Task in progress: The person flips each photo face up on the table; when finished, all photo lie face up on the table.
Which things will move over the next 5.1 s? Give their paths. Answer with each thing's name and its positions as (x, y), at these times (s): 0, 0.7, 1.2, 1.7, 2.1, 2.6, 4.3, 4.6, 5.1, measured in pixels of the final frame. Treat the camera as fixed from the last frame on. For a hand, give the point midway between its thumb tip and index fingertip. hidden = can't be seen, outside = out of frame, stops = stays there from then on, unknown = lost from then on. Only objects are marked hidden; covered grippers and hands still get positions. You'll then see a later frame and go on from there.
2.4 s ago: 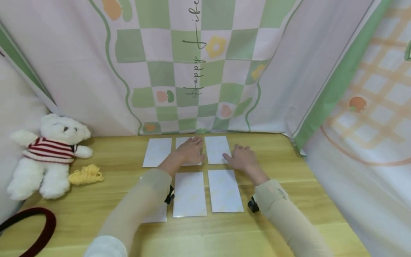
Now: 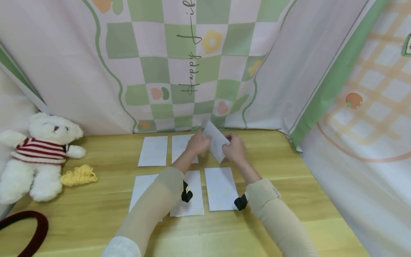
left hand: (214, 131) (214, 136) (210, 138) (216, 143) (219, 150) (219, 151) (188, 151) (187, 150) (185, 153)
right hand: (233, 142) (220, 152) (223, 154) (227, 155) (226, 155) (227, 155) (204, 145) stops

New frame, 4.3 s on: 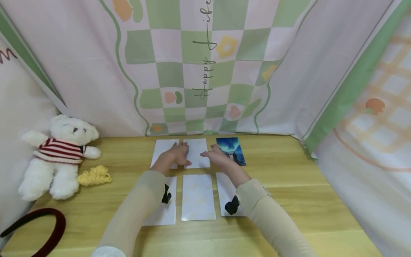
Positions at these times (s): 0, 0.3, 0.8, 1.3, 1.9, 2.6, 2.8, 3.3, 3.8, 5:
green forest photo: (196, 153) (196, 154) (196, 153) (197, 152) (201, 146) (199, 150) (196, 149) (196, 146) (197, 150) (197, 151)
left hand: (199, 154) (198, 154) (196, 156) (197, 157) (204, 155) (205, 131) (203, 132) (198, 138) (197, 153) (200, 153)
right hand: (216, 148) (217, 148) (219, 148) (219, 146) (216, 148) (207, 148) (205, 149) (206, 155) (207, 160) (207, 163)

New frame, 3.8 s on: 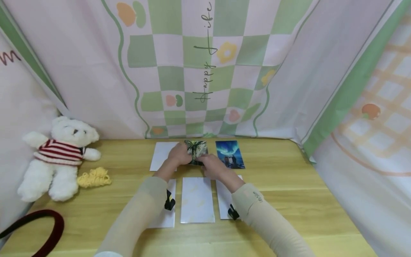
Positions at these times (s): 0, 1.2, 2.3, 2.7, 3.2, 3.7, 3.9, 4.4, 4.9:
left hand: (197, 156) (200, 156) (164, 157) (165, 157) (166, 157) (174, 153) (176, 151) (181, 145) (172, 139)
right hand: (206, 162) (206, 166) (187, 155) (189, 155) (191, 152) (185, 153) (184, 152) (180, 150) (174, 156)

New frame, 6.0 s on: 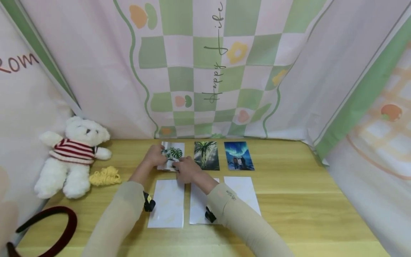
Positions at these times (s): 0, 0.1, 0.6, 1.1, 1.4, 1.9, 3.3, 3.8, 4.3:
dark night scene photo: (245, 192) (245, 192) (245, 192) (245, 192) (245, 192) (245, 192) (254, 202) (254, 202) (251, 201)
left hand: (172, 153) (173, 153) (174, 155) (174, 157) (176, 154) (215, 159) (241, 202) stops
right hand: (183, 168) (182, 168) (182, 168) (182, 167) (187, 162) (231, 172) (263, 190) (269, 189) (270, 189)

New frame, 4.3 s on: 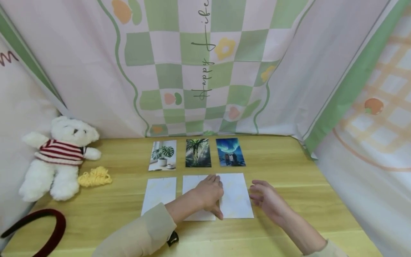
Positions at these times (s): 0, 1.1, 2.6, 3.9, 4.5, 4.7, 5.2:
left hand: (231, 201) (241, 181) (232, 178) (239, 198) (236, 193) (223, 183) (201, 196)
right hand: (261, 184) (248, 183) (241, 205) (243, 210) (240, 196) (234, 188) (222, 188)

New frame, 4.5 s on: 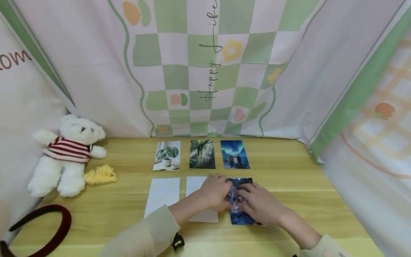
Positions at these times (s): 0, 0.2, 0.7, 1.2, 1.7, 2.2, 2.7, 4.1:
left hand: (239, 196) (227, 185) (204, 198) (201, 200) (200, 200) (201, 200) (207, 195) (211, 168)
right hand: (244, 199) (238, 190) (226, 190) (228, 189) (231, 186) (232, 186) (230, 183) (211, 184)

